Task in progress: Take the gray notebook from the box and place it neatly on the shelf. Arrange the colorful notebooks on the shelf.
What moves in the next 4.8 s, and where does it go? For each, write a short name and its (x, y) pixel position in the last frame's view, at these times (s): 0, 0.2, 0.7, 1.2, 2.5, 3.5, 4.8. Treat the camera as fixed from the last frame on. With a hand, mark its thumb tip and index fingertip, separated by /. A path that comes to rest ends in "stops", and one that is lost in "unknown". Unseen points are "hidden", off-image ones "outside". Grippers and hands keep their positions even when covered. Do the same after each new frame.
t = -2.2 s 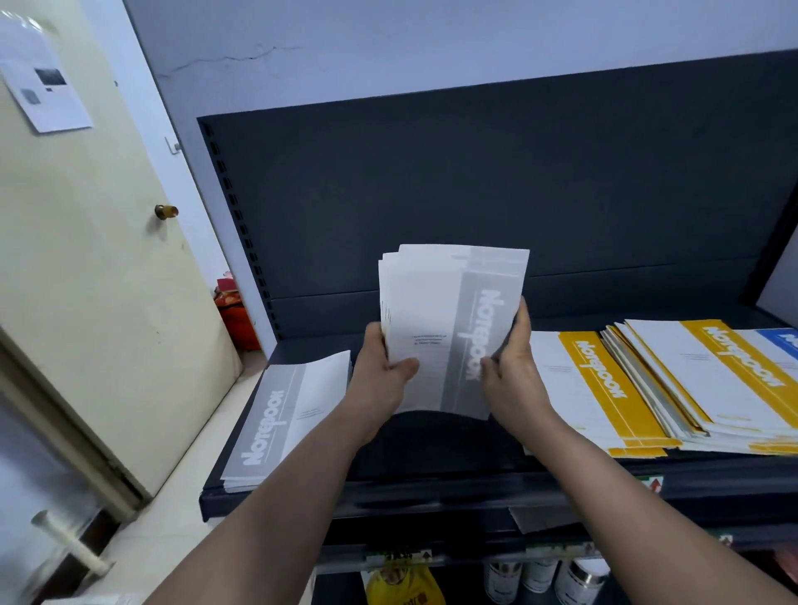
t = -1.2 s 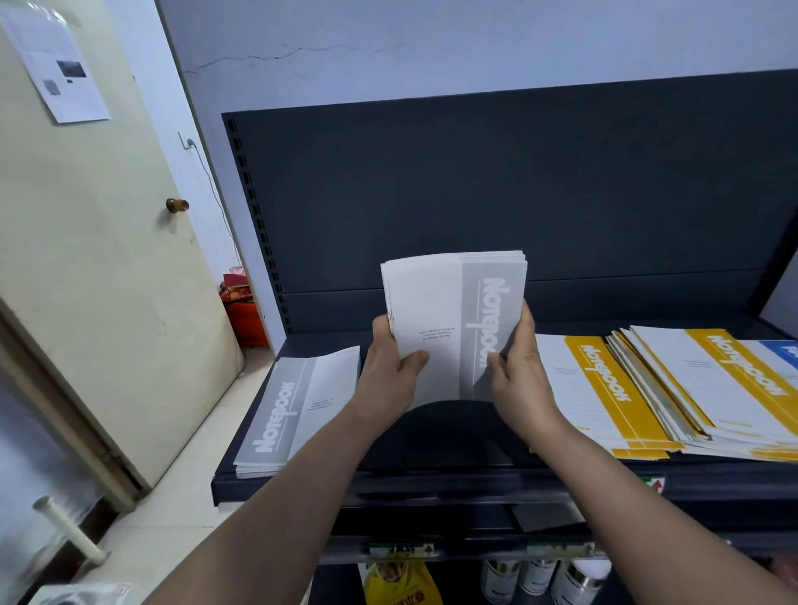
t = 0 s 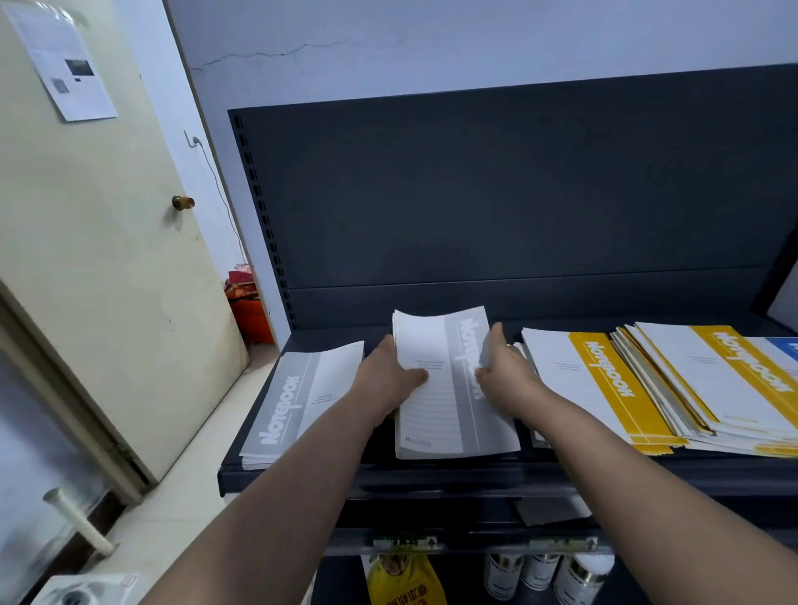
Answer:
stack of gray notebooks: (449, 383) (443, 394) (441, 403) (438, 404) (431, 394) stops
left hand: (425, 372)/(408, 349) (420, 380)/(404, 367) (417, 386)/(397, 373) (415, 370)/(403, 352) (525, 364)/(530, 371) (564, 358)/(540, 360) (577, 363)/(542, 364)
right hand: (482, 366)/(498, 320) (475, 377)/(489, 340) (466, 388)/(480, 357) (468, 391)/(464, 381) (624, 384)/(596, 377) (610, 389)/(600, 389) (607, 386)/(598, 380)

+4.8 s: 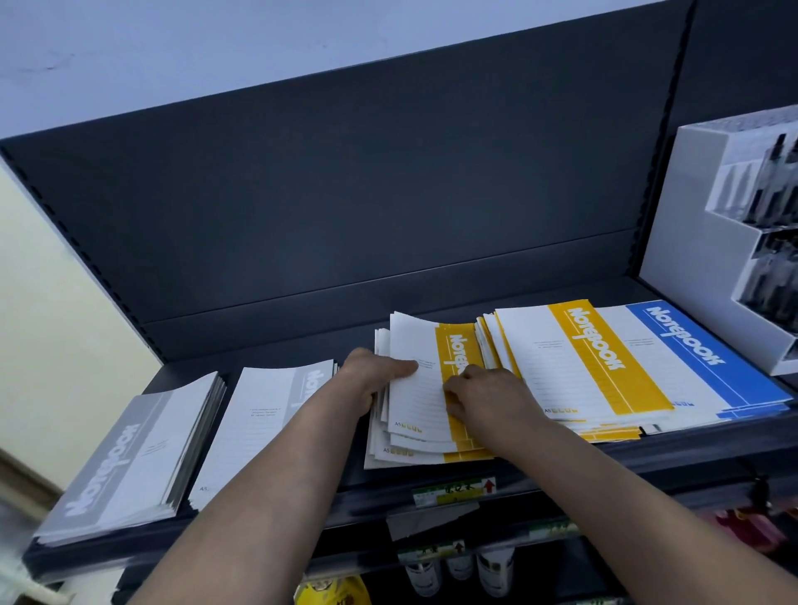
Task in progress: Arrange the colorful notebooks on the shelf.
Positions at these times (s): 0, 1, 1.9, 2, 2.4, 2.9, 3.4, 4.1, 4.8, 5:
stack of yellow notebooks: (431, 388) (398, 337) (408, 333) (413, 353) (423, 394) (421, 398) (421, 386) (397, 340) stops
left hand: (420, 367)/(396, 370) (380, 351)/(328, 297) (377, 336)/(346, 278) (379, 348)/(368, 306) (398, 382)/(388, 371) (400, 383)/(379, 378) (401, 368)/(385, 359) (371, 351)/(354, 317) (371, 345)/(322, 293) (371, 338)/(319, 281)
right hand: (443, 390)/(444, 381) (437, 340)/(469, 263) (444, 335)/(468, 261) (446, 343)/(460, 277) (455, 382)/(470, 336) (417, 411)/(425, 382) (425, 408)/(455, 325) (434, 349)/(472, 274) (437, 346)/(463, 271) (442, 339)/(460, 265)

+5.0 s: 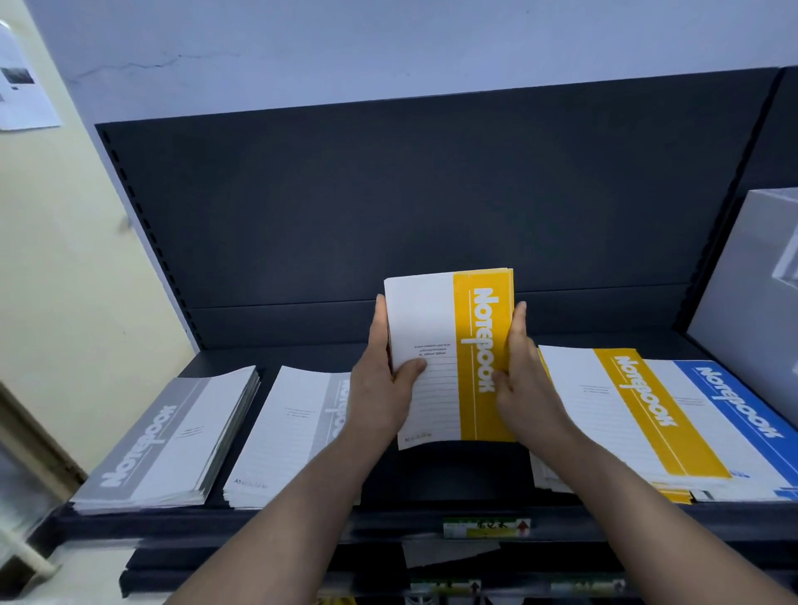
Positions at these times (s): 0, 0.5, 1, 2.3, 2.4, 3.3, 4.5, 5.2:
stack of yellow notebooks: (451, 357) (452, 418) (446, 426) (440, 405) stops
stack of yellow notebooks: (622, 412) (622, 412) (622, 412) (606, 409) (611, 409) (609, 391) (576, 340) (446, 410)
left hand: (420, 357)/(378, 294) (424, 403)/(412, 377) (416, 405)/(406, 384) (544, 395)/(545, 405) (556, 395)/(551, 402) (551, 366)/(552, 363) (512, 345)/(506, 293) (396, 404)/(405, 398)
right hand: (491, 368)/(521, 298) (484, 412)/(500, 363) (479, 421)/(466, 397) (631, 423)/(651, 392) (632, 422)/(653, 394) (656, 397)/(657, 362) (624, 362)/(680, 289) (485, 402)/(477, 380)

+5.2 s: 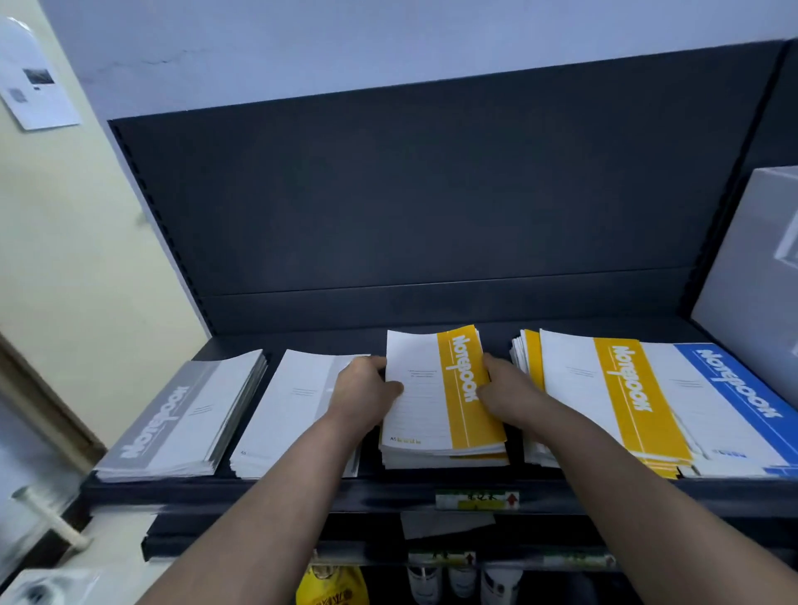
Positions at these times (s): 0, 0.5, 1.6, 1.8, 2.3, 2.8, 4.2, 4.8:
stack of yellow notebooks: (605, 394) (605, 394) (622, 393) (616, 393) (615, 395) (627, 386) (435, 375) (445, 398)
left hand: (393, 384)/(402, 379) (397, 390)/(404, 384) (527, 385)/(524, 393) (544, 387)/(536, 392) (550, 379)/(539, 371) (566, 375)/(561, 370) (389, 379)/(394, 362) (397, 400)/(398, 393)
right hand: (479, 382)/(473, 361) (479, 387)/(479, 367) (603, 409)/(617, 376) (596, 418)/(619, 388) (597, 419)/(619, 392) (603, 415)/(651, 365) (485, 359)/(464, 350) (489, 384)/(485, 376)

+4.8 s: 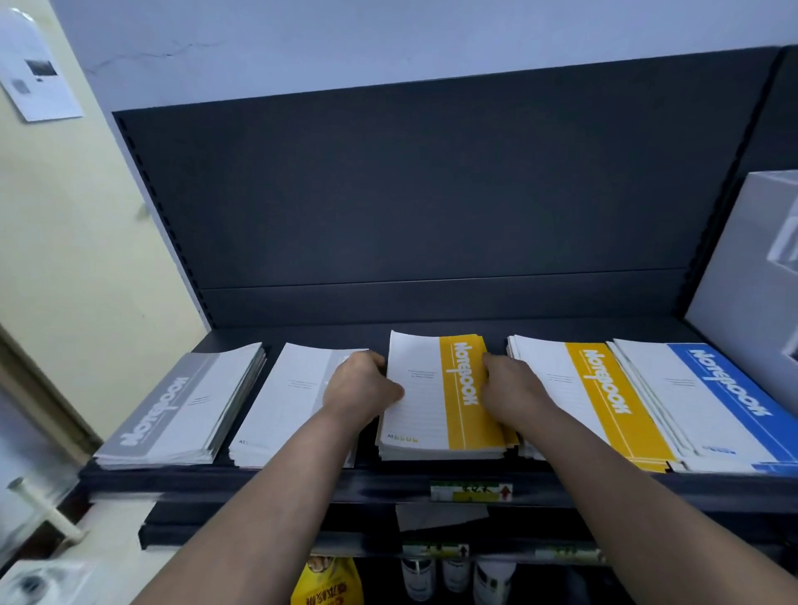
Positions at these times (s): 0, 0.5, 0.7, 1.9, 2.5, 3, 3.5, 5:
stack of yellow notebooks: (583, 399) (583, 399) (583, 399) (594, 402) (600, 390) (616, 343) (618, 345) (440, 382)
left hand: (395, 393)/(395, 387) (394, 384)/(393, 386) (397, 362)/(400, 349) (555, 393)/(542, 382) (557, 377)/(541, 367) (555, 360)/(553, 326) (558, 361)/(556, 327) (396, 355)/(395, 364)
right hand: (486, 379)/(482, 371) (465, 375)/(468, 372) (475, 368)/(474, 356) (601, 410)/(592, 394) (616, 402)/(640, 343) (659, 339)/(660, 304) (650, 349)/(656, 314) (441, 377)/(474, 352)

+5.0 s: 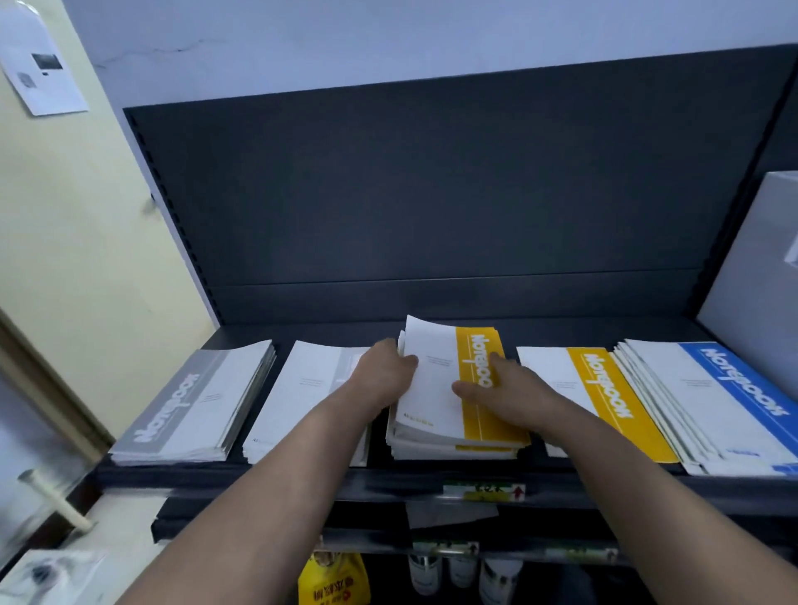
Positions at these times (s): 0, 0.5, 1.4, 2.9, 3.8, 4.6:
yellow and white notebooks: (590, 397) (580, 401) (606, 379) (451, 379) (515, 341) (586, 395)
left hand: (408, 356)/(407, 364) (483, 327)/(486, 326) (580, 370)/(566, 353) (413, 376)/(409, 388) (485, 331)/(481, 318) (539, 381)/(537, 380)
right hand: (454, 378)/(486, 353) (543, 376)/(547, 359) (647, 420)/(626, 390) (472, 389)/(485, 363) (533, 344)/(535, 334) (609, 402)/(609, 384)

